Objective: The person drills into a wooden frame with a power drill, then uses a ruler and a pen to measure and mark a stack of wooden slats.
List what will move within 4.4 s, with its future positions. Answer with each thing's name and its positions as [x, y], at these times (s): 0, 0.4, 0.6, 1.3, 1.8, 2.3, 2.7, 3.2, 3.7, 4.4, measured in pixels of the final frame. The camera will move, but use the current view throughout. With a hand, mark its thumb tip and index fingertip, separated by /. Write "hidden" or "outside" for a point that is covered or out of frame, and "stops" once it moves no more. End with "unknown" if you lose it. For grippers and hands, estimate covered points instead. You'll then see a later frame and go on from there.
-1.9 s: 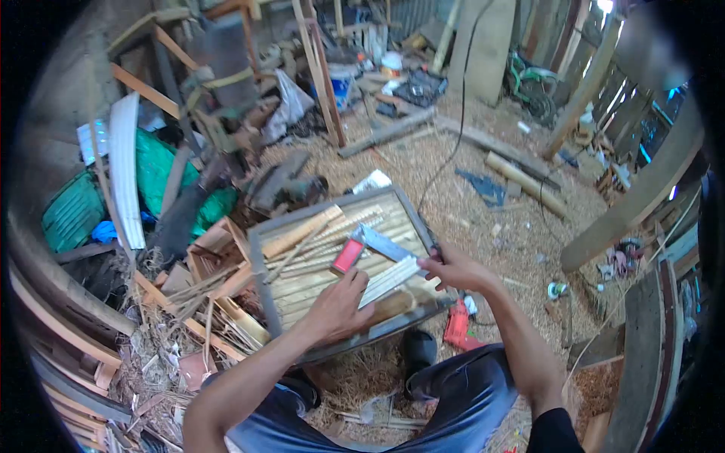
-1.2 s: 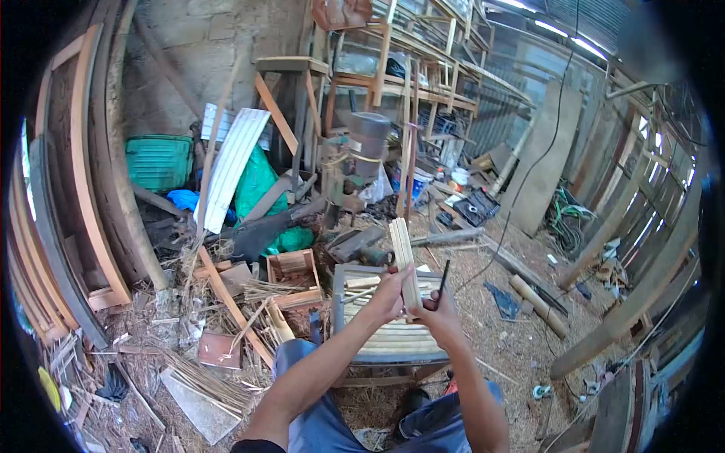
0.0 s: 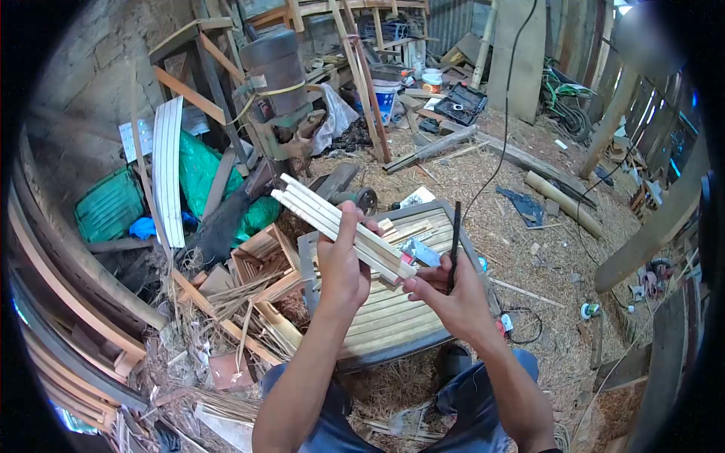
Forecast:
bundle of pale wooden slats: [343, 230] [322, 225] [310, 232] [293, 226] [307, 218] [359, 226] [375, 242] [379, 277] [379, 331] [387, 329]
black pen: [455, 243] [467, 239] [455, 256] [476, 281] [450, 282] [446, 246] [463, 254] [445, 269] [421, 293] [451, 295]
left hand: [343, 201]/[352, 211] [321, 196]/[332, 208] [312, 206]/[322, 217] [283, 204]/[300, 207] [307, 200]/[308, 203] [392, 212]/[379, 211] [375, 226]/[380, 217] [354, 251]/[362, 248] [337, 334]/[332, 328] [340, 346]/[335, 328]
right hand: [410, 281]/[438, 268] [430, 272]/[454, 261] [424, 279]/[446, 270] [464, 278]/[464, 281] [434, 272]/[422, 277] [409, 245]/[414, 243] [425, 254]/[434, 247] [420, 305]/[441, 280] [428, 327]/[427, 308] [434, 322]/[439, 305]

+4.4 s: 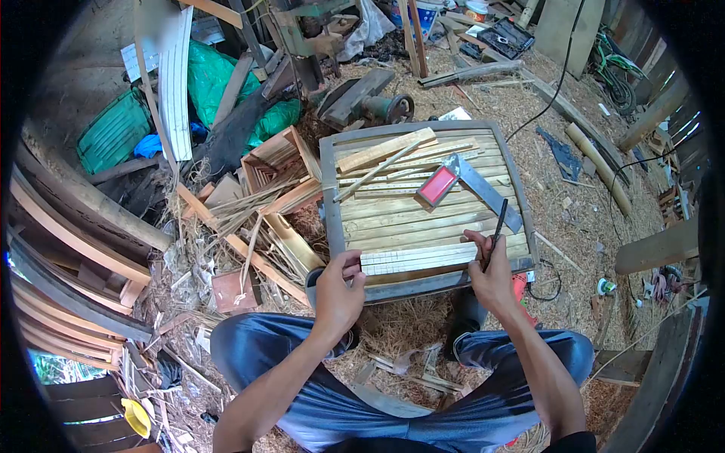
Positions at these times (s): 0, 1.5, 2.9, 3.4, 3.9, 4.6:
bundle of pale wooden slats: [419, 258] [404, 267] [406, 271] [405, 271] [405, 274] [419, 269]
black pen: [497, 230] [460, 237] [443, 238] [450, 236] [455, 236] [501, 221]
left hand: [360, 273]/[356, 250] [354, 292]/[359, 262] [305, 229]/[313, 209] [358, 293]/[359, 254] [361, 293]/[362, 262] [375, 290]/[378, 264]
right hand: [473, 259]/[481, 239] [473, 261]/[467, 250] [466, 257]/[466, 247] [465, 263]/[466, 250] [470, 270]/[465, 244] [488, 254]/[500, 242]

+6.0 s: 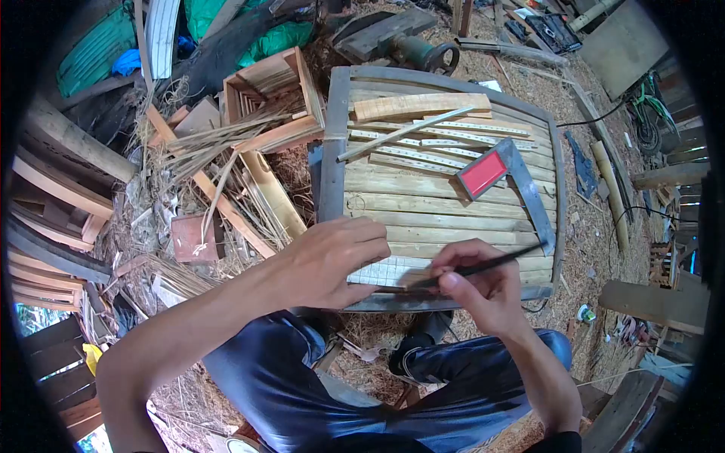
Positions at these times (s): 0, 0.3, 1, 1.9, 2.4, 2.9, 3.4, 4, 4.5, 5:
bundle of pale wooden slats: [417, 272] [419, 272] [439, 285] [439, 286] [439, 286] [439, 286] [439, 286] [439, 286] [431, 295] [426, 226]
metal try square with red handle: [523, 179] [523, 179] [522, 176] [399, 293] [395, 278] [395, 276] [392, 275] [482, 257] [302, 200] [161, 165]
black pen: [481, 266] [528, 259] [536, 232] [415, 396] [410, 382] [410, 374] [407, 389] [478, 413] [473, 325] [452, 288]
left hand: [367, 286]/[383, 253] [368, 287]/[384, 252] [380, 301]/[389, 267] [405, 242]/[381, 205] [404, 244]/[395, 228] [408, 256]/[395, 231] [405, 249]/[395, 227] [546, 337]/[487, 261] [335, 251]/[362, 243] [140, 207]/[176, 191]
right hand: [441, 275]/[436, 258] [486, 236]/[483, 217] [530, 220]/[551, 192] [399, 362]/[434, 329] [393, 360]/[428, 319] [389, 362]/[423, 318] [385, 365]/[418, 321] [452, 388]/[494, 349] [458, 318]/[472, 280] [436, 291]/[450, 261]

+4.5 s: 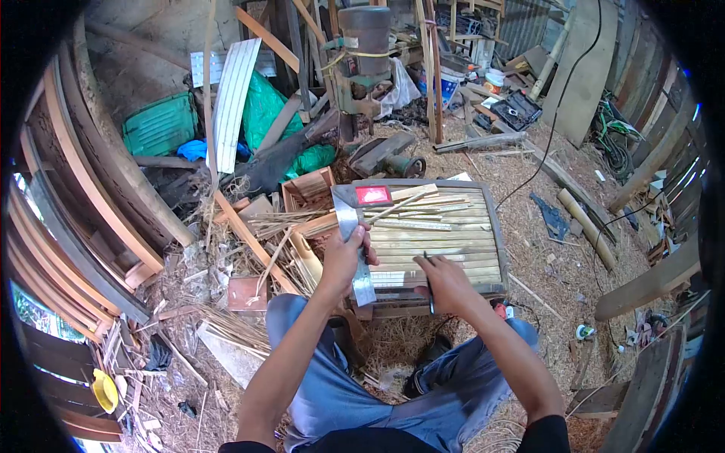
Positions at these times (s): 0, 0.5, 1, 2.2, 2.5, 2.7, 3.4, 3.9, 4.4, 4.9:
bundle of pale wooden slats: [408, 279] [401, 247] [373, 251] [371, 242] [369, 242] [365, 240] [369, 245] [370, 243] [371, 247] [372, 240]
metal try square with red handle: [349, 222] [304, 202] [302, 209] [302, 206] [308, 205] [316, 209] [371, 232] [366, 226] [363, 234] [362, 235]
black pen: [429, 283] [417, 272] [366, 262] [368, 251] [367, 257] [368, 255] [422, 234] [407, 230] [402, 244] [402, 243]
left hand: [361, 224]/[368, 226] [318, 202]/[324, 203] [314, 208]/[319, 209] [313, 204]/[321, 206] [317, 204]/[326, 206] [310, 200]/[334, 209] [371, 232]/[359, 237] [360, 235]/[346, 236] [361, 241]/[344, 243] [366, 251]/[340, 243]
right hand: [420, 281]/[420, 257] [409, 274]/[413, 258] [364, 260]/[380, 257] [362, 250]/[378, 245] [361, 250]/[378, 249] [357, 244]/[378, 248] [393, 223]/[391, 227] [389, 221]/[391, 222] [384, 231]/[387, 227] [384, 230]/[387, 228]

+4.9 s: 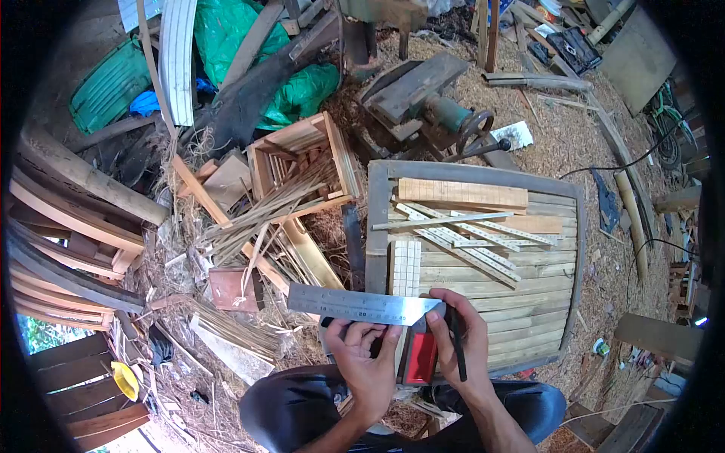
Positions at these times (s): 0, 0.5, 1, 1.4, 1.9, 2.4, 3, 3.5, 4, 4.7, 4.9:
bundle of pale wooden slats: [402, 294] [400, 294] [401, 297] [400, 296] [400, 324] [402, 294] [402, 299] stops
left hand: [392, 325]/[346, 307] [400, 338]/[368, 319] [402, 340]/[389, 324] [400, 347]/[386, 337] [400, 348]/[384, 334] [402, 350]/[402, 319] [402, 350]/[403, 327] [403, 352]/[403, 332] [401, 351]/[402, 332] [397, 354]/[407, 324] [399, 352]/[399, 328]

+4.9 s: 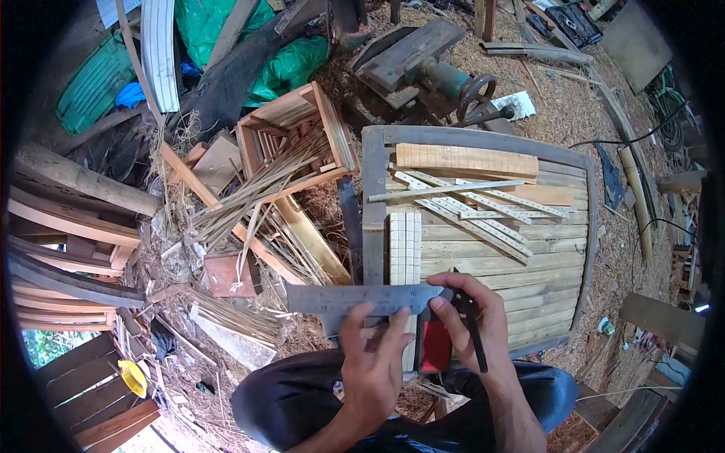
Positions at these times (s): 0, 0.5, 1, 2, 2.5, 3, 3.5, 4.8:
black pen: [473, 328] [473, 324] [471, 324] [472, 325] [469, 323] [469, 325] [491, 270] [468, 268]
left hand: [403, 338]/[402, 312] [404, 337]/[391, 319] [408, 339]/[402, 304] [397, 340]/[406, 303] [407, 340]/[409, 301] [398, 353]/[414, 303] stops
right hand: [435, 298]/[432, 281] [434, 297]/[431, 280] [433, 296]/[430, 277] [433, 295]/[431, 278] [431, 296]/[431, 277] [429, 297]/[431, 273] [447, 276]/[442, 270] [418, 279]/[417, 273]

